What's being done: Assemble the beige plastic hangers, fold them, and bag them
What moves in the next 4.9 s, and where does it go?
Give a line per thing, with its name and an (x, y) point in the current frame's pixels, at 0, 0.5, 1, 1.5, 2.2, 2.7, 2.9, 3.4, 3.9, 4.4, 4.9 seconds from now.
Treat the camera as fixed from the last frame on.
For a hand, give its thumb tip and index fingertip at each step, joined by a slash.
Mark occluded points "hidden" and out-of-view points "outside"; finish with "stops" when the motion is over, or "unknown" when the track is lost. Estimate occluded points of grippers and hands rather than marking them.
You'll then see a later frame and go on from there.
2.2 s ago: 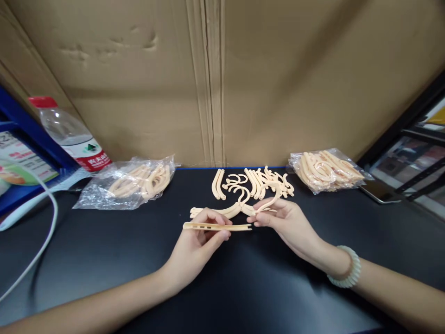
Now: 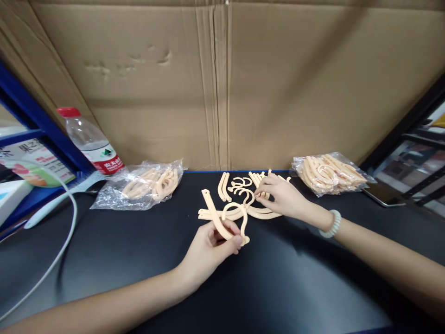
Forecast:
beige plastic hanger arm: (218, 223) (211, 222) (209, 226) (206, 228) (209, 228) (205, 227) (205, 225) (227, 223) (227, 236) (227, 222) (226, 222)
beige plastic hanger hook: (239, 213) (253, 215) (251, 217) (246, 221) (235, 230) (232, 217) (234, 208) (249, 204) (248, 209) (249, 201) (247, 200)
beige plastic hanger arm: (268, 184) (269, 182) (254, 176) (268, 187) (260, 210) (248, 208) (252, 203) (279, 224) (272, 229) (269, 220) (271, 220)
left hand: (247, 236)/(240, 236) (243, 233)/(243, 227) (244, 237)/(244, 230) (247, 238)/(242, 237) (248, 246)/(246, 242) (247, 236)/(241, 235) (246, 229)/(240, 229) (225, 218)/(219, 215) (219, 236)/(212, 241) (218, 224)/(220, 221) (213, 225)/(224, 212)
right hand: (258, 197)/(256, 199) (265, 172)/(262, 174) (275, 194)/(269, 195) (264, 211)/(261, 210) (249, 234)/(245, 234) (245, 238)/(248, 238) (244, 231)/(242, 228) (293, 224)/(294, 217) (284, 228)/(288, 223) (284, 215)/(289, 211) (296, 197)/(296, 196)

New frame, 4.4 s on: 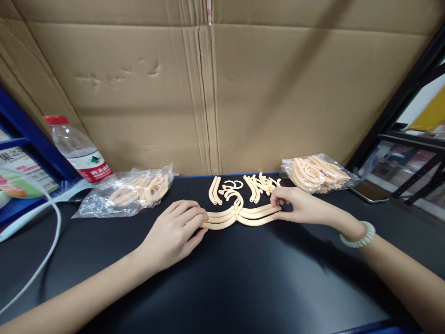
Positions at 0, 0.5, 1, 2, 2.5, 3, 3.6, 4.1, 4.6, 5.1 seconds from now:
beige plastic hanger arm: (211, 191) (211, 191) (211, 191) (211, 191) (211, 191) (209, 191) (201, 182) (215, 229) (201, 238) (205, 238)
beige plastic hanger hook: (229, 184) (229, 184) (229, 184) (229, 184) (229, 184) (228, 184) (257, 179) (249, 219) (244, 225) (248, 219)
left hand: (205, 227)/(208, 224) (200, 229)/(213, 215) (206, 239)/(220, 215) (213, 252)/(222, 214) (200, 202)/(202, 193) (211, 188)/(209, 183) (206, 179)/(204, 176) (227, 230)/(223, 231) (230, 250)/(228, 240) (231, 248)/(233, 245)
right hand: (272, 216)/(276, 211) (283, 196)/(283, 196) (265, 209)/(258, 192) (247, 243)/(244, 204) (259, 184)/(254, 184) (230, 183)/(234, 183) (260, 169)/(260, 174) (248, 217)/(252, 207) (246, 228)/(245, 227) (244, 230)/(248, 231)

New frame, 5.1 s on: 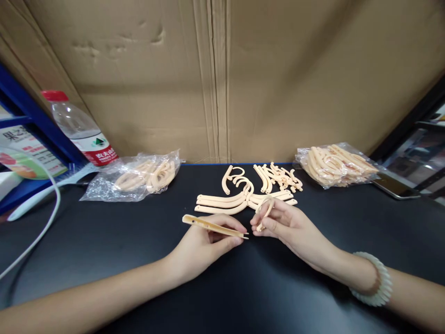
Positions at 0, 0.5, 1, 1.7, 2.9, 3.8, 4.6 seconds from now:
beige plastic hanger arm: (216, 227) (212, 232) (213, 243) (217, 243) (217, 218) (213, 215) (213, 218)
beige plastic hanger hook: (267, 210) (270, 217) (265, 215) (263, 217) (247, 208) (245, 213) (241, 219)
beige plastic hanger arm: (268, 179) (268, 179) (268, 179) (268, 179) (268, 178) (264, 171) (265, 200)
left hand: (243, 240)/(246, 236) (245, 238)/(243, 235) (245, 243)/(247, 240) (247, 245)/(247, 241) (250, 235)/(247, 237) (250, 232)/(244, 233) (251, 236)/(245, 234)
right hand: (260, 221)/(263, 222) (254, 234)/(259, 232) (251, 236)/(252, 235) (251, 237)/(257, 239) (267, 184)/(263, 185) (278, 185)/(275, 181) (257, 226)/(251, 224)

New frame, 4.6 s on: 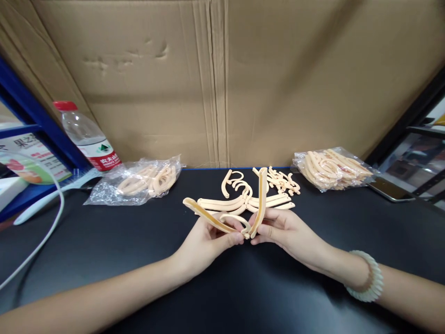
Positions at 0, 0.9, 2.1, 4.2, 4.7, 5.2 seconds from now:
beige plastic hanger arm: (212, 220) (209, 220) (220, 230) (223, 220) stops
beige plastic hanger hook: (238, 220) (237, 220) (247, 206) (246, 195) stops
beige plastic hanger arm: (262, 203) (265, 210) (274, 226) (276, 218) stops
left hand: (248, 237)/(243, 235) (249, 238)/(244, 237) (205, 196)/(196, 199) unknown
right hand: (254, 227)/(249, 226) (250, 234)/(247, 234) (292, 216)/(293, 214) (291, 206)/(294, 209) stops

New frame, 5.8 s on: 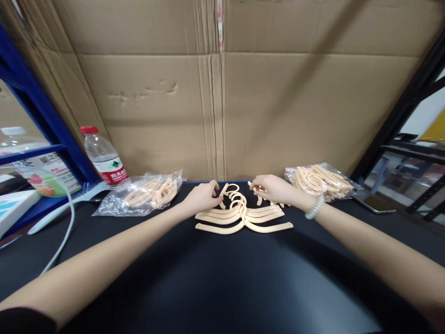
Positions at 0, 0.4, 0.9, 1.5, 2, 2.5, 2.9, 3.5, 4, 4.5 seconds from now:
beige plastic hanger arm: (222, 195) (221, 191) (216, 183) (216, 216) (214, 220) (215, 227) (216, 226) (214, 231) (215, 231) (213, 236)
beige plastic hanger hook: (234, 187) (233, 187) (242, 170) (249, 203) (252, 213) (247, 224) (255, 223) (255, 224) (252, 221) (251, 225)
left hand: (222, 198)/(218, 192) (221, 193)/(218, 188) (217, 187)/(216, 186) (224, 209)/(218, 216) (239, 237)/(228, 229) (240, 244)/(232, 237) (241, 243)/(234, 238) (239, 245)/(237, 240) (239, 246)/(237, 240) (242, 250)/(239, 243)
right hand: (256, 191)/(252, 192) (234, 189)/(235, 188) (249, 171)/(248, 171) (252, 214)/(259, 205) (253, 216)/(254, 216) (249, 222)/(252, 224) (242, 238)/(254, 232) (242, 241)/(245, 240) (242, 242)/(241, 241) (242, 246)/(244, 244)

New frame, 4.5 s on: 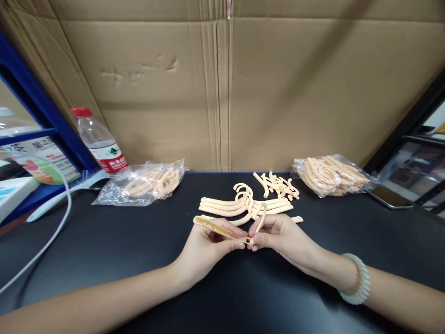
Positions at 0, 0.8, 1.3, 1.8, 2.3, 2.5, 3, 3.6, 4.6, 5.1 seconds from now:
beige plastic hanger arm: (219, 229) (222, 228) (223, 217) (219, 218) (219, 219) (217, 220) (215, 219) (212, 224) (214, 227) (212, 221)
beige plastic hanger hook: (261, 219) (263, 217) (260, 216) (248, 211) (248, 212) (247, 212) (245, 213) (235, 222) (232, 227) (234, 218)
beige plastic hanger arm: (264, 185) (264, 185) (264, 185) (264, 185) (263, 183) (268, 174) (261, 184) (267, 202) (259, 211) (256, 209)
left hand: (250, 245)/(248, 237) (253, 245)/(248, 239) (252, 235)/(242, 231) (252, 236)/(246, 236) (252, 236)/(245, 234) (252, 237)/(244, 234) (251, 236)/(245, 233) (250, 240)/(245, 237) (250, 245)/(247, 244) (248, 238)/(237, 237)
right hand: (250, 241)/(251, 238) (250, 239)/(252, 238) (251, 232)/(245, 234) (271, 188)/(261, 190) (264, 189)/(261, 194) (272, 176)/(265, 175) (276, 185)/(268, 186) (253, 227)/(251, 220) (249, 241)/(248, 238) (245, 242)/(247, 238)

